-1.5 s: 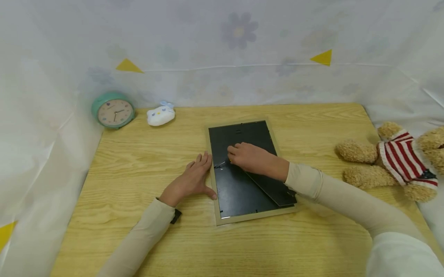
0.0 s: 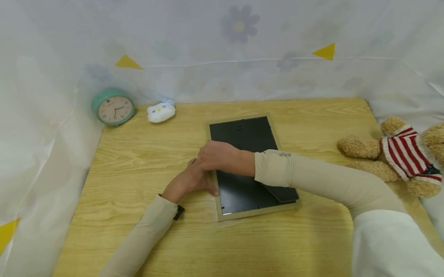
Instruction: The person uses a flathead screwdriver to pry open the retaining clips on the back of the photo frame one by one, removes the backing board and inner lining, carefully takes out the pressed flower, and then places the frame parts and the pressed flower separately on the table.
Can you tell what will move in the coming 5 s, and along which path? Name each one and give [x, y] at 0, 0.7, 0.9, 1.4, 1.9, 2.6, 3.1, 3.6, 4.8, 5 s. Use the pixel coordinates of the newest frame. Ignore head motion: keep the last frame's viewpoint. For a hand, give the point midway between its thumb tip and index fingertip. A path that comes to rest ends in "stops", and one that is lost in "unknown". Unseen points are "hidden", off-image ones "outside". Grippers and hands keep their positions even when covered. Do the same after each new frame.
yellow-handled flathead screwdriver: hidden [236, 149] [256, 144] [276, 149] [285, 158] [286, 179] [283, 172] [241, 167] [222, 168] [219, 166]
wooden photo frame: [250, 165] [250, 165] [250, 165] [252, 165] [254, 159] [259, 159] stops
black backing board with stand: [250, 164] [250, 164] [250, 164] [251, 163] [254, 158] [259, 158] stops
left hand: [220, 173] [221, 190] [226, 201] [225, 200] [219, 185] [213, 167] [212, 169] [213, 169] [211, 164] [210, 165]
right hand: [214, 164] [240, 152] [258, 148] [276, 151] [286, 161] [287, 180] [285, 176] [248, 173] [226, 173] [225, 171]

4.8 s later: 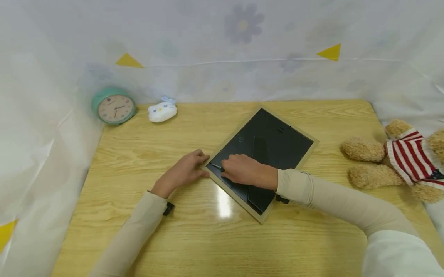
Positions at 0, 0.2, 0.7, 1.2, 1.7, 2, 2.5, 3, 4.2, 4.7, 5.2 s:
yellow-handled flathead screwdriver: [223, 169] [220, 167] hidden hidden hidden hidden [272, 117] [282, 117] [312, 149] [296, 151] [241, 158]
left hand: [212, 165] [211, 166] [212, 166] [213, 165] [212, 167] [212, 167] [228, 196] [246, 208] [218, 174] [216, 165] [216, 164]
right hand: [227, 175] [226, 173] [222, 161] [212, 158] [203, 154] [217, 154] [273, 122] [284, 120] [313, 152] [297, 157] [242, 160]

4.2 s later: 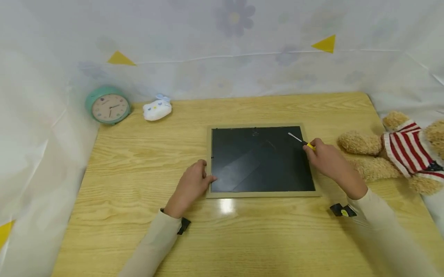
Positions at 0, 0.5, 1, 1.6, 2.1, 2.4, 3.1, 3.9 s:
yellow-handled flathead screwdriver: [307, 144] [292, 147] [236, 155] [232, 157] [230, 155] [227, 153] hidden hidden
left hand: [214, 171] [212, 162] stops
right hand: [309, 147] [292, 153] [237, 157] [232, 159] [231, 158] [230, 157] [215, 150] [213, 147]

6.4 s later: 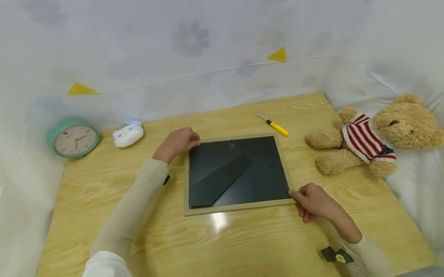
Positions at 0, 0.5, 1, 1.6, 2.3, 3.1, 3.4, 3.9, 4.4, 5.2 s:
wooden photo frame: [238, 172] [234, 175] [231, 181] [232, 182] [229, 182] [229, 186] stops
black backing board with stand: [238, 171] [234, 174] [231, 180] stops
left hand: [202, 142] [189, 156] [184, 187] [192, 215] [193, 225] [191, 200] [191, 199] [191, 198] [191, 199] [196, 195]
right hand: [295, 201] [292, 181] [279, 152] [257, 136] [244, 132] [245, 188] stops

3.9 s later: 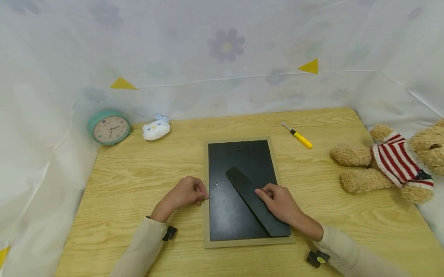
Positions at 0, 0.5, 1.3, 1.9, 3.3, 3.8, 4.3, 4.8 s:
wooden photo frame: [247, 189] [247, 189] [247, 189] [247, 189] [246, 192] [232, 194] stops
black backing board with stand: [247, 189] [247, 188] [247, 186] [244, 175] hidden hidden hidden [295, 153]
pressed flower sprig: hidden hidden hidden hidden [253, 207] [243, 204] stops
left hand: [209, 197] [208, 197] [213, 194] [213, 185] [215, 198] [201, 202] [199, 202] unknown
right hand: [260, 195] [260, 196] [262, 196] [279, 186] unknown

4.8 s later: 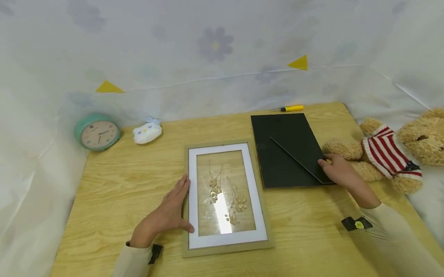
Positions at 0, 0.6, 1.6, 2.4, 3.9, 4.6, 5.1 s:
pressed flower sprig: [237, 203] [237, 203] [237, 203] [236, 204] [340, 228] [330, 220] [328, 220]
right hand: [325, 157] [322, 161] [298, 143] [240, 194] [344, 217] [331, 212] [302, 175]

